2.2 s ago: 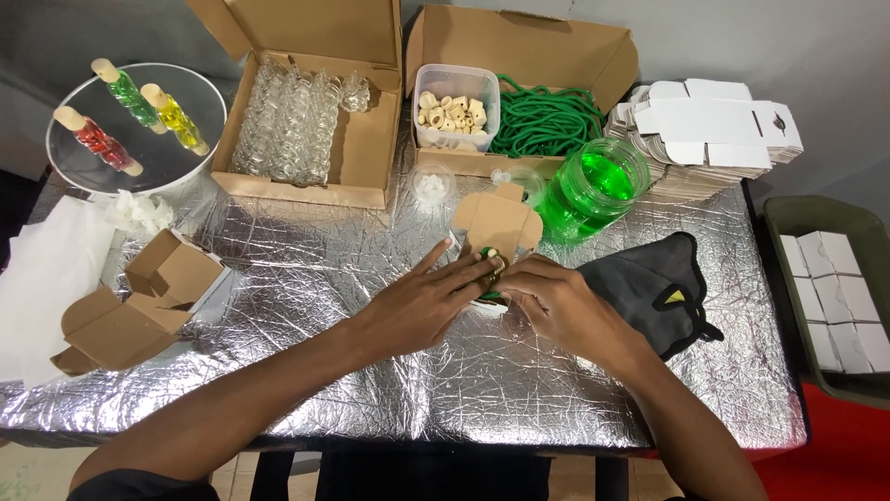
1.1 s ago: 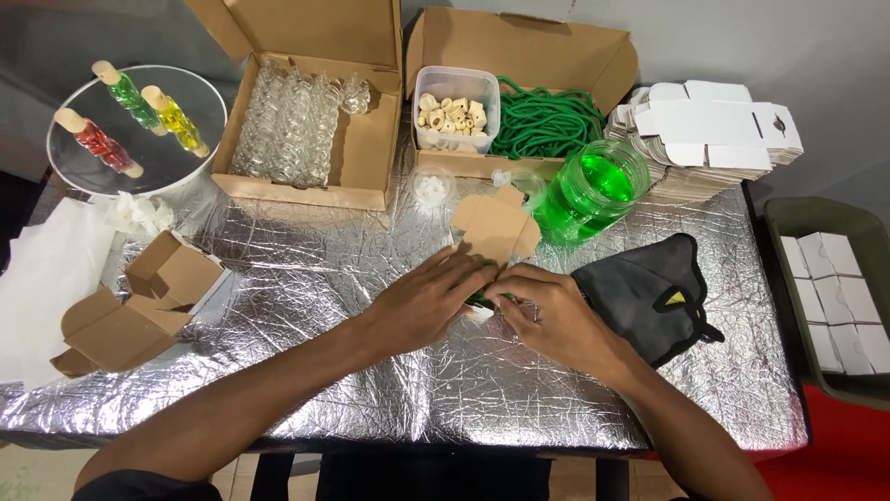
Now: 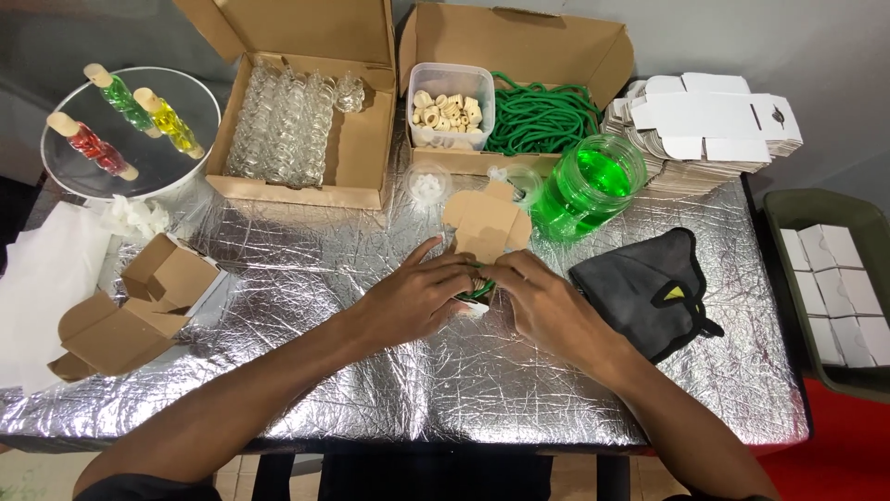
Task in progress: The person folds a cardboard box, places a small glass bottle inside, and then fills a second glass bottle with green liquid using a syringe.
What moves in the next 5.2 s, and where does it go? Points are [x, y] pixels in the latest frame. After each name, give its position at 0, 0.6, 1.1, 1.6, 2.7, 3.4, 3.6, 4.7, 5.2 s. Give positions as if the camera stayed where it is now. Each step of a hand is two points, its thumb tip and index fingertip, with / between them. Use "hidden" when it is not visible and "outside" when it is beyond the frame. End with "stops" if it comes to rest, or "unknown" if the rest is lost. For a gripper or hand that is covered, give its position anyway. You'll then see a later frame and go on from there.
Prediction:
filled glass bottle with wooden cap and green cord: [477, 289] [475, 284] [470, 284] [464, 281] [471, 273] [466, 275] [469, 281] stops
left hand: [467, 310]/[472, 292] [458, 305]/[469, 296] [472, 306]/[478, 274] [466, 309]/[462, 248] [448, 303]/[443, 229] [442, 306]/[448, 262] [446, 308]/[447, 281] [447, 309]/[461, 239] [436, 309]/[464, 241]
right hand: [514, 291]/[484, 278] [506, 285]/[477, 263] [488, 286]/[478, 249] [496, 279]/[487, 248] [476, 300]/[489, 240] [473, 290]/[497, 225] [459, 315]/[484, 228] [474, 318]/[498, 220] [507, 259]/[496, 219]

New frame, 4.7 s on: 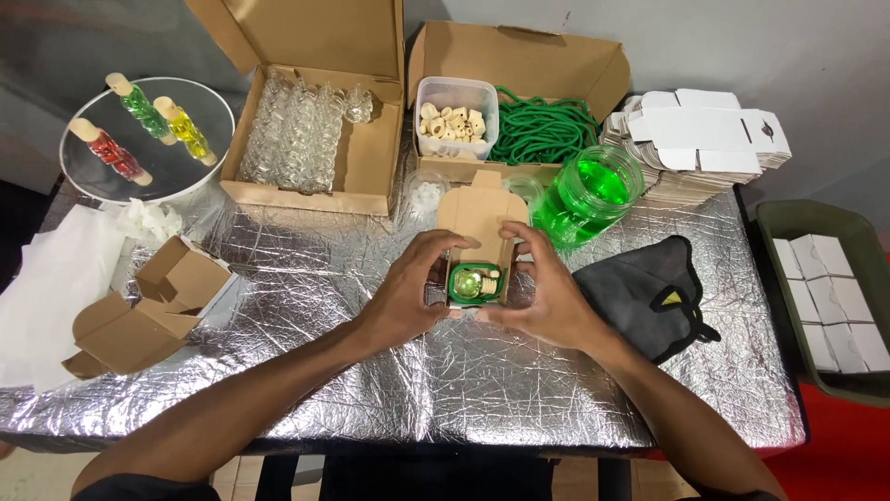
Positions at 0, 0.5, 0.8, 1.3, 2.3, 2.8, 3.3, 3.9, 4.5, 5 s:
filled glass bottle with wooden cap and green cord: [474, 283] [478, 284] [480, 284] [479, 283] [483, 276] [478, 266] [472, 260] [473, 263] [473, 265] hidden
left hand: [454, 310]/[468, 243] [443, 310]/[471, 244] [439, 306]/[474, 246] [443, 308]/[455, 235] [474, 311]/[468, 242] [468, 295]/[434, 215] [458, 283]/[449, 228] [461, 279]/[455, 218] [455, 282]/[453, 231] [459, 287]/[459, 239]
right hand: [481, 319]/[503, 225] [512, 262]/[502, 224] [518, 257]/[513, 215] [514, 261]/[509, 227] [522, 259]/[551, 213] [517, 257]/[506, 273] [502, 297]/[509, 247] [495, 295]/[500, 251] [487, 293]/[499, 267] [493, 295]/[496, 242]

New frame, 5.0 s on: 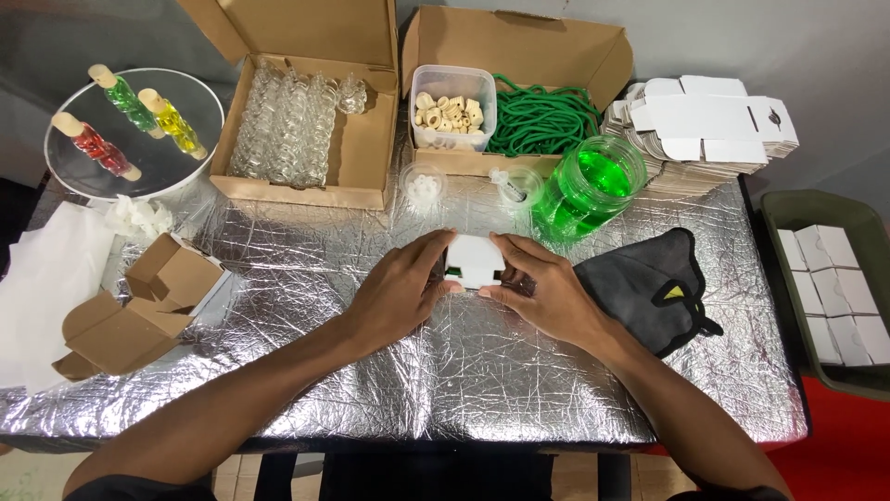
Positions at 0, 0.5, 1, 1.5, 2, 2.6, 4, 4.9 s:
small white cardboard box: [473, 262] [472, 262] [468, 262] [468, 262] [466, 260] [466, 261] [476, 294] [473, 282]
left hand: [456, 283]/[455, 234] [456, 283]/[457, 236] [455, 285]/[458, 235] [455, 285]/[464, 235] [454, 286]/[465, 235] [453, 287]/[467, 247] [459, 331]/[465, 239] [472, 311]/[461, 256]
right hand: [490, 292]/[493, 237] [479, 294]/[467, 250] [478, 287]/[460, 255] [479, 283]/[460, 254] [480, 281]/[464, 252] [474, 288]/[457, 255] [478, 326]/[485, 306] [471, 331]/[469, 278]

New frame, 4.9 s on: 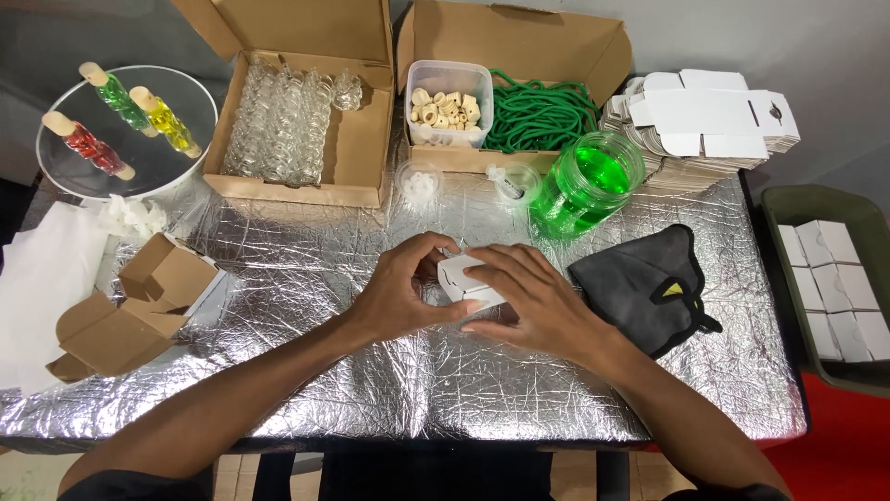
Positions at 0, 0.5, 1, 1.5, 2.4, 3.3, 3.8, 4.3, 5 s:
small white cardboard box: [470, 281] [480, 277] [477, 290] [477, 311] [471, 300] [463, 309] [462, 315] [493, 280] [482, 295]
left hand: [469, 311]/[458, 255] [458, 291]/[457, 257] [456, 303]/[453, 272] [457, 349]/[484, 250] [477, 359]/[462, 249] [479, 323]/[470, 296] [474, 331]/[471, 303] [472, 300]/[460, 227] [468, 325]/[460, 280]
right hand: [468, 330]/[466, 277] [486, 294]/[496, 261] [490, 302]/[497, 276] [489, 320]/[480, 276] [486, 338]/[488, 264] [485, 311]/[496, 301] [492, 312]/[494, 304] [493, 315]/[522, 255] [493, 333]/[501, 276]

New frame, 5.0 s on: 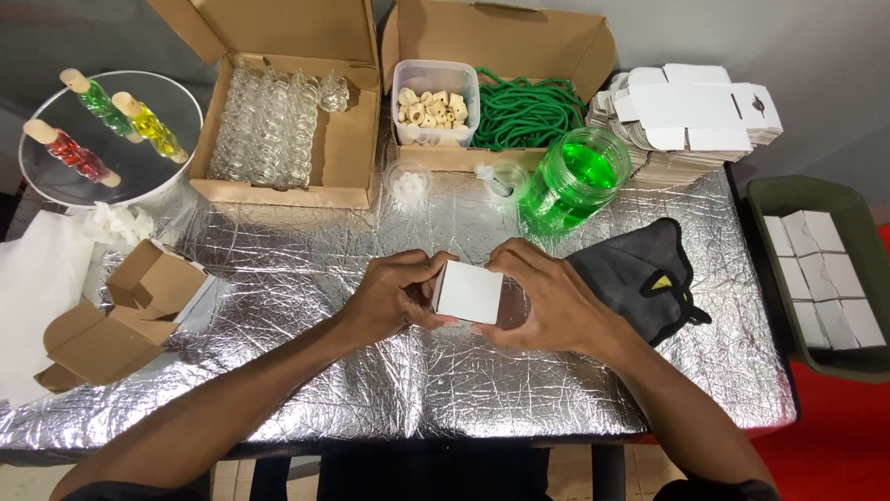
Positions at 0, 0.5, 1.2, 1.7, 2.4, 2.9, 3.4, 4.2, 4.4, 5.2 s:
small white cardboard box: [469, 294] [483, 313] [869, 190] [818, 232] [803, 230] [790, 230] stops
left hand: [458, 325]/[449, 280] [455, 327]/[466, 278] [459, 301]/[471, 292] [464, 302]/[474, 295] [466, 305]/[474, 298] [462, 302]/[474, 296] [459, 298]/[468, 293] [449, 302]/[454, 301] [449, 304]/[453, 301] [433, 303]/[446, 297]
right hand: [482, 331]/[489, 274] [507, 370]/[507, 314] [852, 206]/outside [794, 240]/[840, 238] [772, 230]/[820, 266] [802, 215]/[834, 223] [590, 277]/[591, 269] [448, 249]/[445, 255] [366, 165]/[345, 147] [352, 127]/[337, 115]

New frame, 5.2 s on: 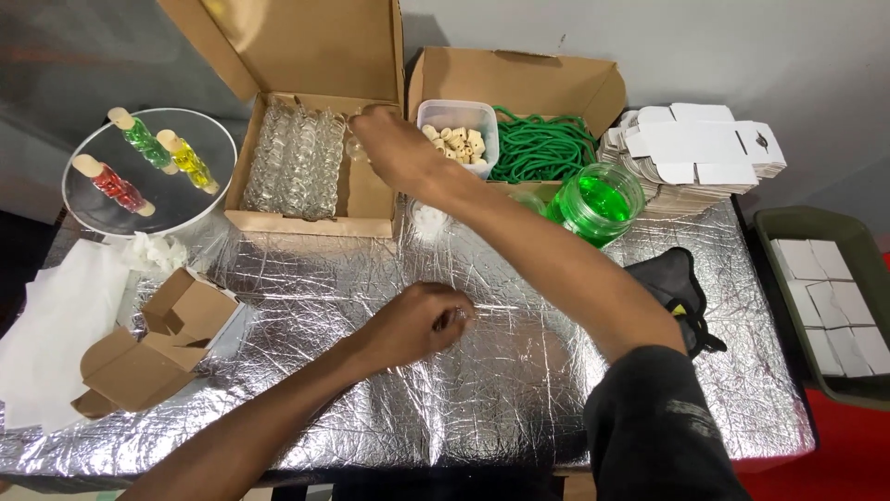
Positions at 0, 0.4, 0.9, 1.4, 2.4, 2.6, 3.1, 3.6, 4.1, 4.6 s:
empty clear glass bottle: [356, 145] [470, 217] [454, 280] [459, 282] [478, 286] hidden hidden hidden hidden hidden
clear plastic syringe: [512, 210] [512, 210] [512, 210] [496, 204] [614, 174] [626, 174] [618, 174] [620, 177] [607, 175] [607, 178]
left hand: [462, 329]/[474, 323] [449, 284]/[444, 275] [454, 291]/[453, 269] [456, 294]/[461, 273] [496, 309]/[494, 265] [544, 259]/[541, 228] [632, 178]/[637, 142] [632, 177]/[633, 150] [619, 169]/[628, 150] [630, 170]/[645, 149]
right hand: [382, 160]/[369, 149] [488, 211]/[480, 222] [468, 280]/[466, 275] [496, 212]/[500, 192] [646, 151]/[655, 152] [653, 151]/[667, 156] [647, 151]/[666, 159] [634, 153]/[663, 175] [633, 157]/[651, 173] [634, 165]/[627, 162]

